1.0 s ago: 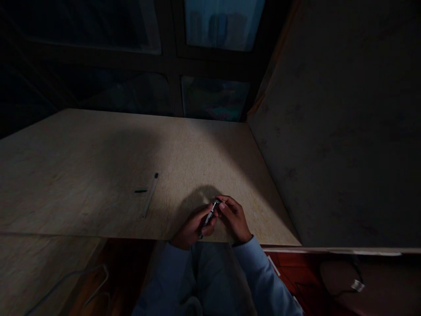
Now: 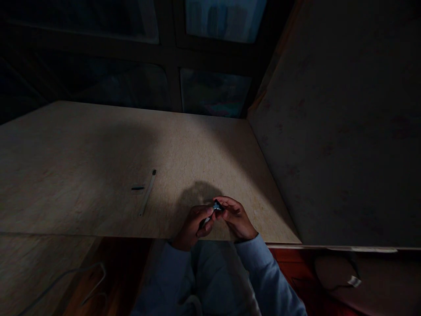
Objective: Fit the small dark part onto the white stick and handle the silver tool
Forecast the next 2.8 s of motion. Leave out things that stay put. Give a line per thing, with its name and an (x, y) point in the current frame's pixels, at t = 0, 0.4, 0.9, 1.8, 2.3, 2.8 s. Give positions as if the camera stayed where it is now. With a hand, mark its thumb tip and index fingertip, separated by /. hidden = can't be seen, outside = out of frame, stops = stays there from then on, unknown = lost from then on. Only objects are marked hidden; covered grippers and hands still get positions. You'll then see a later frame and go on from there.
silver and black razor handle: (207, 220) (206, 221) (203, 214) (205, 210) (210, 209) (256, 210)
small dark razor cartridge: (218, 206) (220, 205) (222, 202) (268, 202) (270, 206) (277, 211)
left hand: (212, 207)/(214, 219) (212, 208)/(214, 220) (204, 201)/(211, 208) (206, 204)/(210, 198) (212, 204)/(211, 199) (260, 197)/(257, 200)
right hand: (221, 215)/(214, 199) (224, 213)/(217, 198) (226, 211)/(219, 197) (265, 208)/(266, 197) (271, 213)/(264, 201) (275, 216)/(273, 207)

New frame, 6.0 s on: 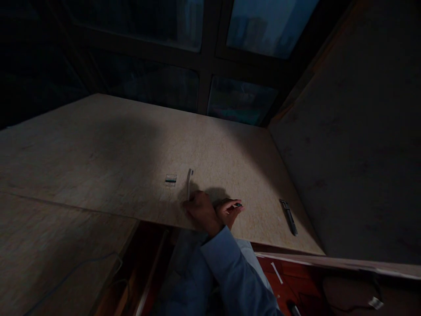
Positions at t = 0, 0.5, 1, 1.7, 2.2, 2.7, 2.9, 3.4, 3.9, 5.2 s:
white toothbrush with dark bristles: (189, 188) (211, 195) (241, 205) (252, 208) (243, 214) (244, 215) (246, 215) (244, 217) stops

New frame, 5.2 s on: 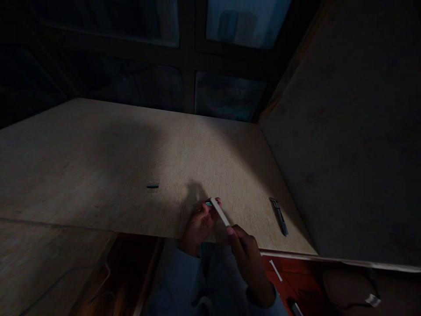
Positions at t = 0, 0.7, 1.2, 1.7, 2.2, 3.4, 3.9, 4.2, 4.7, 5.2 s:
small dark razor cartridge: (210, 204) (208, 201) (213, 202) (216, 202) (213, 203) (213, 204) (213, 204) (214, 204) (220, 205) (218, 205)
white toothbrush with dark bristles: (226, 222) (227, 222) (222, 225) (225, 227) (226, 226) (231, 224) (230, 223) (231, 223) (227, 225) (234, 224)
right hand: (228, 227)/(229, 245) (228, 229)/(227, 243) (227, 231)/(225, 245) (230, 234)/(227, 249) (230, 233)/(227, 248) (234, 233)/(231, 248) stops

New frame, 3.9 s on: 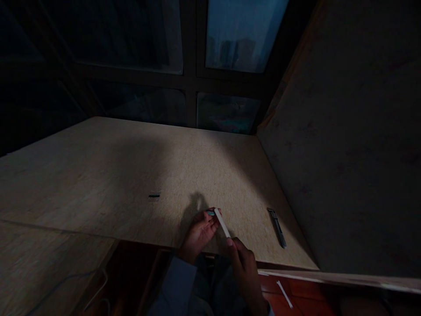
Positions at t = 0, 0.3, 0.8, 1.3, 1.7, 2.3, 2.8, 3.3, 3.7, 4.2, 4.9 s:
small dark razor cartridge: (210, 213) (212, 213) (217, 214) (214, 214) (217, 215) (212, 214) (215, 214) (216, 217) (219, 213) (215, 217) (210, 212)
white toothbrush with dark bristles: (226, 233) (227, 233) (223, 235) (230, 233) (225, 237) (234, 229) (238, 217) (225, 210) (230, 208) (223, 208) (230, 202)
left hand: (209, 212)/(211, 212) (210, 213)/(212, 212) (209, 215)/(214, 213) (212, 215)/(214, 214) (211, 216)/(214, 214) (209, 215)/(211, 209) (219, 223)/(208, 210) (218, 228)/(208, 213) (216, 223)/(206, 207) (211, 214)/(221, 229) (207, 211)/(218, 214)
right hand: (228, 241)/(227, 257) (229, 241)/(226, 256) (228, 243)/(225, 259) (230, 241)/(229, 258) (229, 243)/(230, 261) (235, 237)/(235, 256) (232, 224)/(227, 228) (220, 218)/(218, 225) (223, 216)/(221, 222) (218, 218)/(219, 227) (231, 209)/(221, 214)

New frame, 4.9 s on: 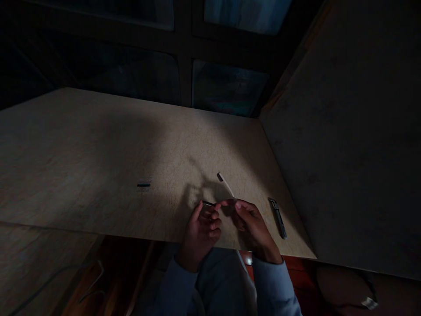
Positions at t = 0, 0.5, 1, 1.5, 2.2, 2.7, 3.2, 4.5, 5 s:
white toothbrush with dark bristles: (232, 194) (227, 214) (222, 219) (229, 219) (231, 221) (230, 221) (229, 223) (228, 224) (223, 224)
left hand: (204, 202)/(217, 207) (204, 199)/(217, 197) (207, 201)/(219, 201) stops
right hand: (233, 203)/(220, 206) (227, 222)/(219, 215) (220, 226)/(214, 226) (229, 226)/(221, 225) (231, 228)/(222, 230) (230, 230)/(221, 228) (227, 231)/(219, 228) (225, 232)/(219, 233) (222, 233)/(216, 236)

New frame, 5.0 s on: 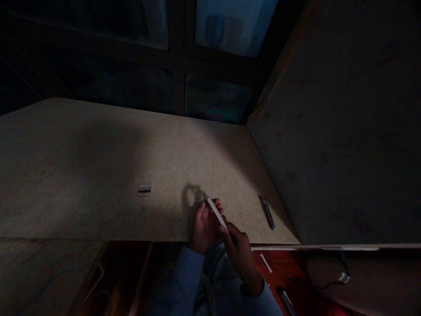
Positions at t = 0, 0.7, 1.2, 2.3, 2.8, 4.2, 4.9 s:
silver and black razor handle: (268, 212) (268, 212) (268, 212) (268, 212) (268, 212) (270, 211) (262, 229)
small dark razor cartridge: (209, 202) (210, 200) (212, 199) (210, 199) (210, 199) (210, 199) (221, 205)
white toothbrush with dark bristles: (221, 220) (222, 218) (220, 220) (254, 207) (251, 206) stops
left hand: (207, 200)/(216, 202) (207, 199)/(216, 199) (208, 200)/(217, 200) (207, 200)/(216, 199) (207, 200)/(216, 199) (206, 200)/(216, 200) (217, 206)/(225, 205)
right hand: (221, 228)/(216, 232) (222, 225)/(215, 227) (220, 226)/(213, 225) (258, 219)/(252, 210) (254, 216)/(250, 211) (267, 207)/(267, 209) (264, 225)/(258, 225)

